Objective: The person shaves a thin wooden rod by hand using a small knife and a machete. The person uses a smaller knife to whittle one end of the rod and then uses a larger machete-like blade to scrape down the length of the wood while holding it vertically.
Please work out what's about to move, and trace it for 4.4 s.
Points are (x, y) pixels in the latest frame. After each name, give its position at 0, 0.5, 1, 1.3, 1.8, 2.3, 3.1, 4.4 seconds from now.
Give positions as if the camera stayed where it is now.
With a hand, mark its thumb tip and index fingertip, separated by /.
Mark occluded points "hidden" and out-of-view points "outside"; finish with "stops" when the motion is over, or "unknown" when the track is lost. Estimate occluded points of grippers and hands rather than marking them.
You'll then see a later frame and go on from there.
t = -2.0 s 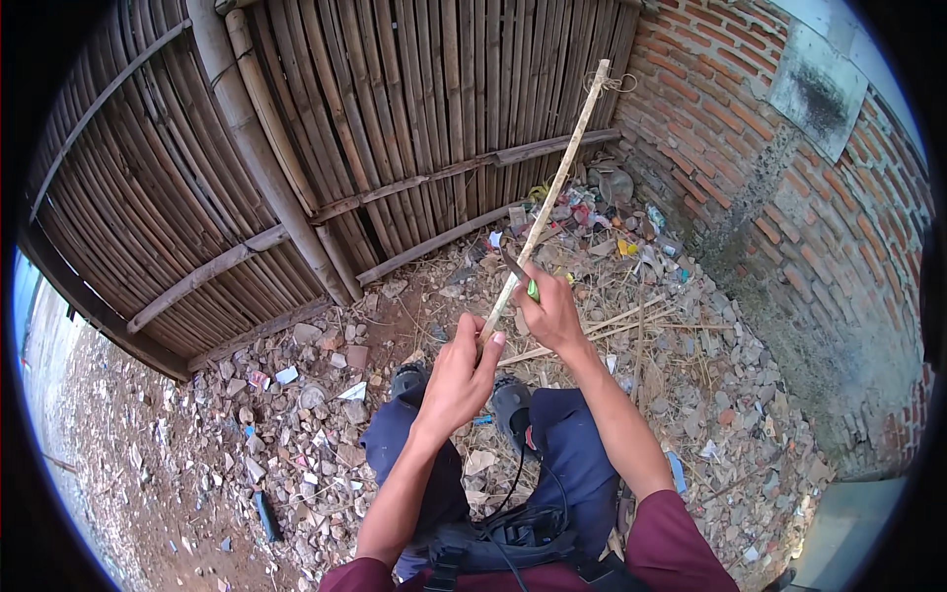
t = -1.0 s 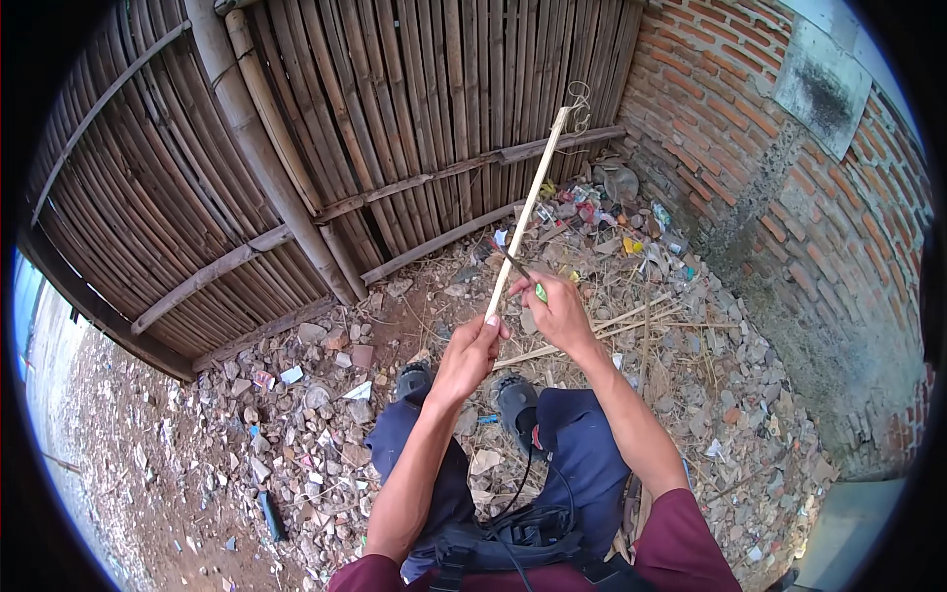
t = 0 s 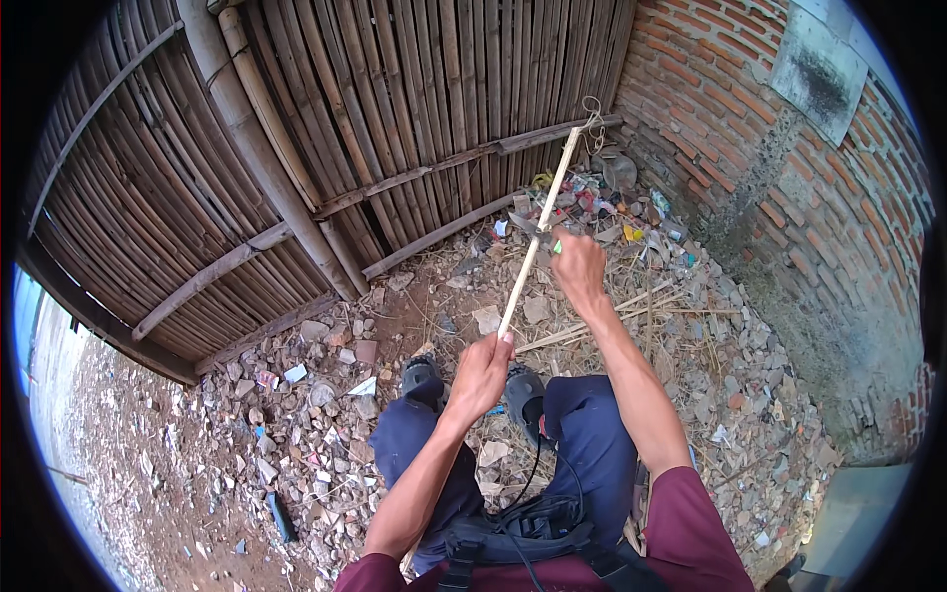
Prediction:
thin pale wooden rod: (503, 326) (502, 308) (512, 319) (513, 384) (492, 368) (513, 344) (511, 300) (495, 306)
small green-handled knife: (543, 237) (524, 266) (536, 249) (598, 216) (592, 229) (590, 234) (523, 279) (514, 270)
left hand: (507, 331)/(504, 357) (506, 317)/(505, 331) (514, 340)/(505, 351) (505, 418)/(497, 427) (488, 405)/(476, 418) (520, 365)/(501, 370) (515, 312)/(507, 324) (498, 332)/(483, 342)
right hand: (560, 248)/(553, 243) (545, 269)/(529, 255) (549, 248)/(543, 242) (597, 224)/(595, 226) (573, 255)/(555, 241) (556, 243)/(553, 246) (534, 280)/(532, 279) (517, 271)/(520, 274)

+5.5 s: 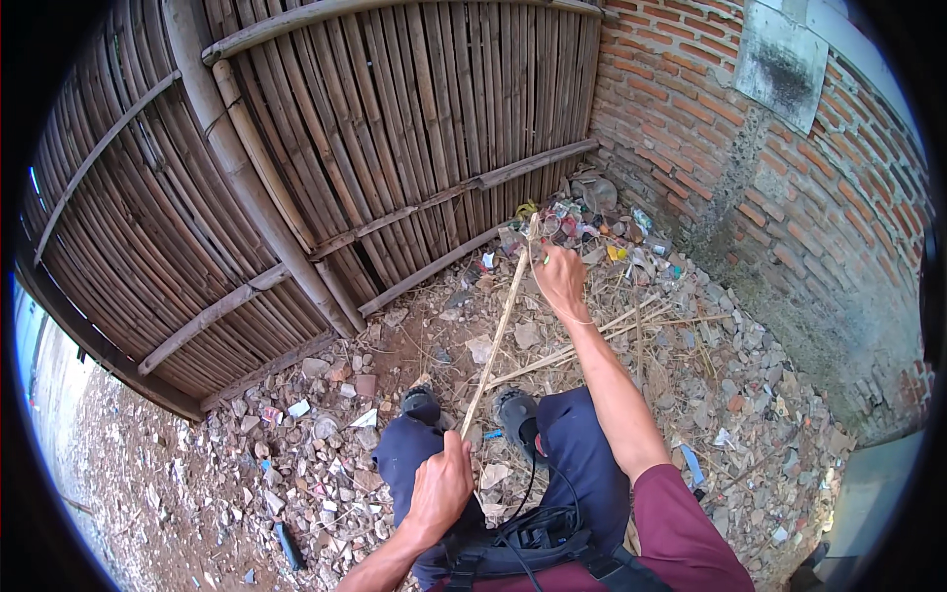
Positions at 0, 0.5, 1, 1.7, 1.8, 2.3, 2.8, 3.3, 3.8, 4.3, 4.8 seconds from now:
thin pale wooden rod: (472, 410) (481, 423) (476, 436) (460, 387) (460, 384) (486, 354) (497, 345) (489, 349) (478, 343) (485, 323) (487, 326)
small green-handled knife: (540, 253) (560, 258) (561, 254) (584, 309) (578, 304) (560, 254) (561, 270) (611, 246) (598, 264) (499, 298) (495, 313)
left hand: (470, 446)/(456, 453) (475, 457)/(462, 462) (469, 469)/(458, 474) (447, 417)/(453, 443) (453, 407)/(458, 432) (486, 373)/(492, 392) (495, 360)/(499, 379) (484, 363)/(489, 384) (479, 357)/(486, 383) (492, 330)/(498, 354) (495, 332)/(499, 353)
right hand: (547, 256)/(543, 250) (552, 263)/(551, 275) (560, 248)/(560, 250) (555, 298)/(549, 306) (554, 283)/(546, 291) (527, 266)/(519, 265) (532, 272)/(531, 273) (574, 248)/(570, 246) (587, 260)/(576, 255) (509, 305)/(507, 301) (510, 312)/(507, 310)

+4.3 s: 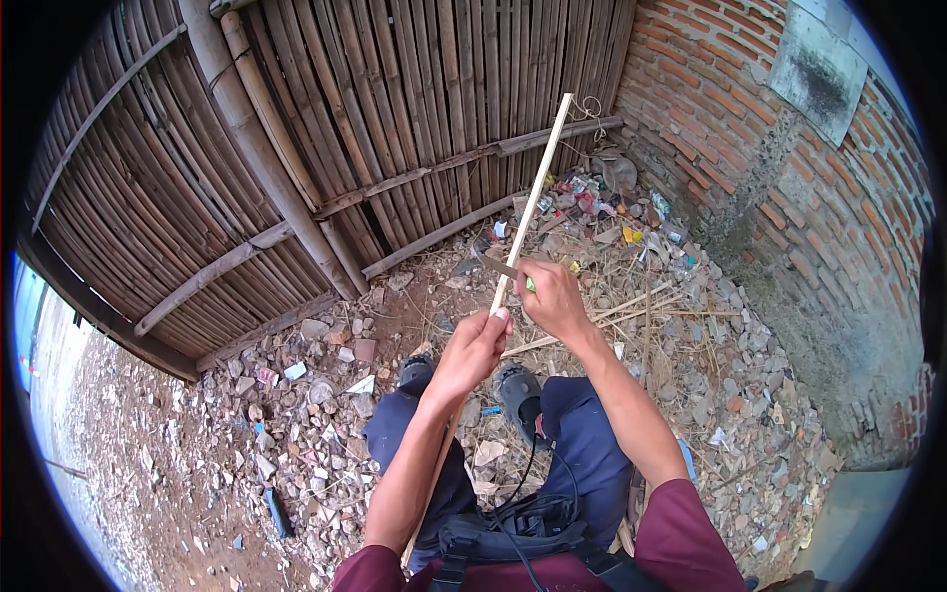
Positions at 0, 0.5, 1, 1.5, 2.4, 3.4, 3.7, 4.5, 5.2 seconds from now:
thin pale wooden rod: (497, 300) (498, 303) (492, 304) (498, 323) (443, 405) (486, 331) (488, 313) (487, 305) (490, 333)
small green-handled knife: (513, 274) (507, 289) (502, 279) (530, 243) (601, 229) (575, 248) (511, 279) (497, 284) (526, 246)
left hand: (505, 309)/(509, 335) (507, 310)/(508, 333) (498, 313)/(494, 334) (498, 338)/(489, 359) (444, 426)/(445, 451) (484, 345)/(488, 361) (488, 321)/(493, 340) (491, 315)/(486, 329) (491, 356)/(481, 364)
right hand: (523, 282)/(521, 278) (524, 289)/(521, 286) (521, 276)/(521, 278) (543, 248)/(541, 260) (592, 244)/(578, 244) (559, 244)/(540, 244) (522, 283)/(515, 281) (512, 284)/(511, 285) (538, 241)/(536, 249)

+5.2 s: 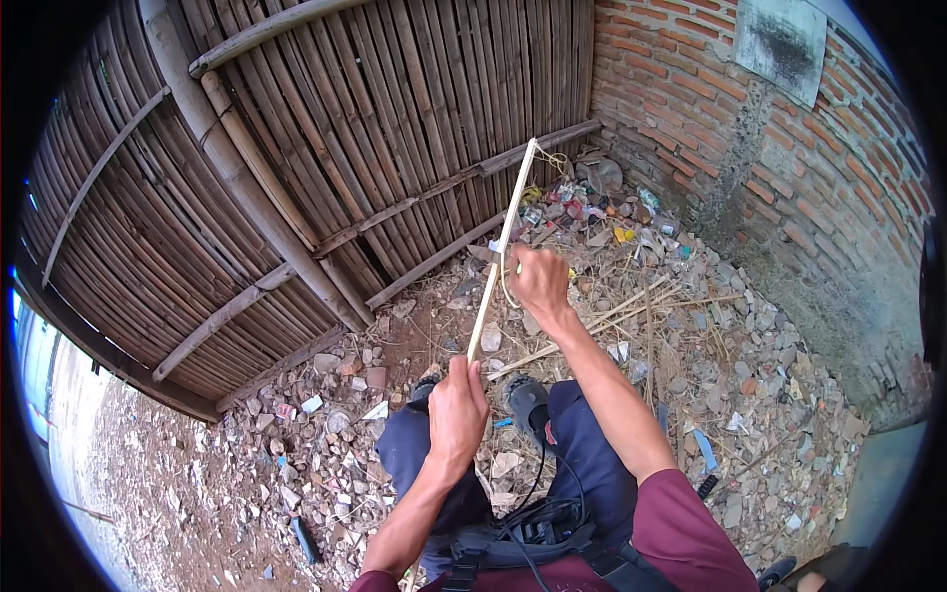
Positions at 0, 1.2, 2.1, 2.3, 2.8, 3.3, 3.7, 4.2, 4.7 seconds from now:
thin pale wooden rod: (473, 345) (443, 454) (469, 307) (482, 314) (480, 318) (480, 316) (485, 321) (496, 340) (483, 395)
small green-handled knife: (505, 260) (607, 240) (551, 257) (510, 281) (491, 306) (490, 304) (502, 277) (538, 249) (556, 237)
left hand: (477, 366)/(469, 375) (437, 495)/(433, 500) (463, 316)/(483, 330) (483, 321)/(496, 335) (483, 323)/(485, 332) (483, 323)/(483, 331) (487, 332)/(485, 339) (494, 359)/(488, 364) (484, 417)/(476, 424)
right hand: (514, 254)/(515, 262) (603, 248)/(612, 253) (539, 259)/(528, 268) (515, 285)/(511, 286) (505, 308)/(502, 303) (497, 302)/(500, 299) (516, 285)/(513, 283) (540, 251)/(539, 261) (565, 238)/(565, 245)

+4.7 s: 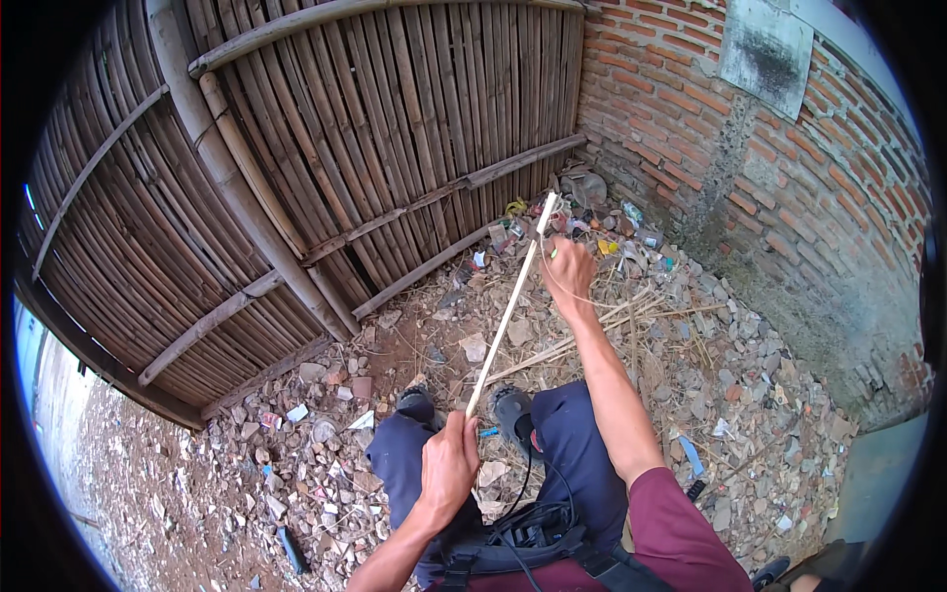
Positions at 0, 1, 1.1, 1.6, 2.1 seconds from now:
thin pale wooden rod: (475, 398) (484, 404) (487, 403) (450, 430) (459, 426)
small green-handled knife: (546, 246) (551, 244) (553, 243) (619, 244) (582, 222)
left hand: (476, 420)/(468, 427) (484, 428)/(474, 434) (485, 427)/(476, 433) (440, 461)/(442, 465) (453, 451)/(458, 459)
right hand: (555, 247)/(554, 254) (554, 238)/(555, 243) (555, 238)/(556, 242) (619, 242)/(613, 251) (561, 225)/(542, 228)

